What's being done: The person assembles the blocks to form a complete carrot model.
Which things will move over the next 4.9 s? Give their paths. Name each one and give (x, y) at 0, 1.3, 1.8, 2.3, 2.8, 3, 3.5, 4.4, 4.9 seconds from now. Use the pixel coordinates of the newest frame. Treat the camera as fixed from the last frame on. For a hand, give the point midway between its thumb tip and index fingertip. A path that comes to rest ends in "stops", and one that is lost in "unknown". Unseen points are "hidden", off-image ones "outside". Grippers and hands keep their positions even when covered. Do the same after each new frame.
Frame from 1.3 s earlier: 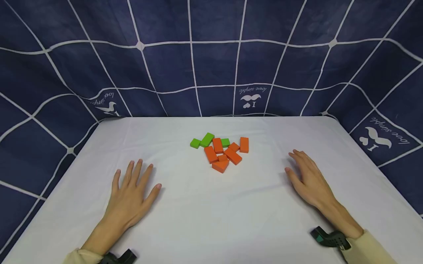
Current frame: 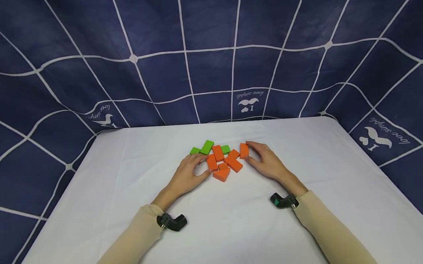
orange rectangular block: (212, 163) (207, 162) (203, 164) (204, 175) (204, 180) (204, 180) (205, 183) (197, 178) (198, 177)
orange rectangular block: (244, 150) (244, 151) (244, 150) (241, 158) (231, 173) (224, 183) (219, 192) (206, 177) (207, 176)
left hand: (207, 165) (202, 162) (199, 164) (201, 177) (201, 183) (201, 183) (202, 185) (194, 181) (194, 179)
right hand: (245, 150) (245, 151) (245, 150) (240, 157) (229, 173) (221, 184) (215, 194) (205, 179) (205, 178)

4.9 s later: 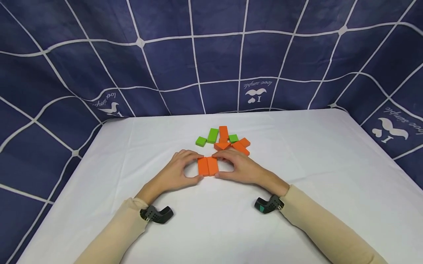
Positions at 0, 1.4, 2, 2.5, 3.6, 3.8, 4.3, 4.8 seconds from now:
orange rectangular block: (241, 149) (242, 151) (242, 155) (240, 157) (225, 167) (227, 167) (229, 167) (226, 172)
right hand: (211, 168) (240, 151) (238, 156) (234, 157) (219, 169) (219, 169) (221, 166) (240, 144)

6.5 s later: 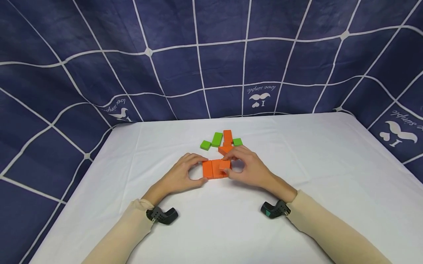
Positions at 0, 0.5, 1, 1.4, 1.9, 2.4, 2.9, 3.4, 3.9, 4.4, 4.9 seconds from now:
small orange square block: (225, 166) (216, 179) (213, 182) stops
small orange square block: (228, 144) (228, 144) (228, 144) (228, 144) (228, 144) hidden hidden hidden (232, 147) (237, 146) (239, 144)
right hand: (223, 167) (214, 182) (211, 186) (211, 187) (214, 174) (219, 153) (220, 150) (226, 147) (232, 146) (234, 147) (236, 144)

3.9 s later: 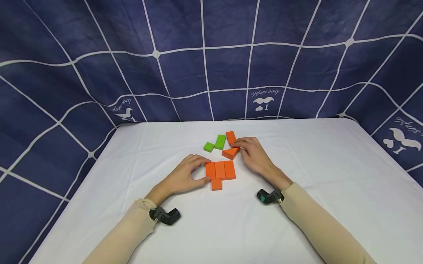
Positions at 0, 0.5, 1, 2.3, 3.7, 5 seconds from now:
small orange square block: (236, 149) (241, 148) (243, 146) (234, 162) (225, 184) (227, 181)
right hand: (235, 148) (238, 149) (240, 147) (230, 165) (222, 187) (224, 184)

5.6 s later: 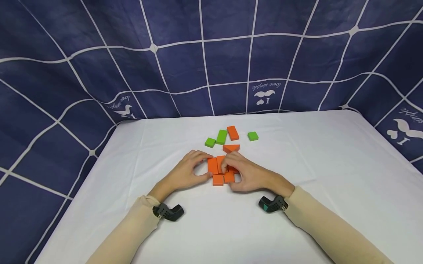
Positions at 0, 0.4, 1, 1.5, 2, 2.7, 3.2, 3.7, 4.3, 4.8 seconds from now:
right hand: (226, 180) (224, 179) (217, 183) (216, 182) (216, 182) (216, 181) (215, 181) (215, 180) (216, 182) (224, 175)

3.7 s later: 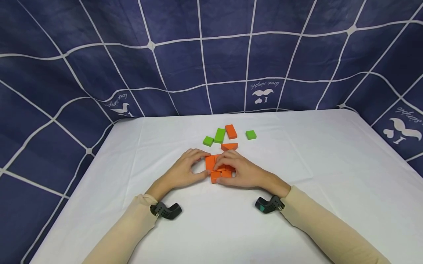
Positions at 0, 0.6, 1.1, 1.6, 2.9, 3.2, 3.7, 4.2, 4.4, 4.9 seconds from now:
orange rectangular block: (231, 131) (231, 131) (231, 131) (231, 131) (244, 139) (252, 138) (236, 156) (227, 183) (225, 186) (223, 188)
right hand: (213, 178) (214, 181) (222, 173) (219, 172) (245, 143) (252, 138) (237, 158) (228, 185) stops

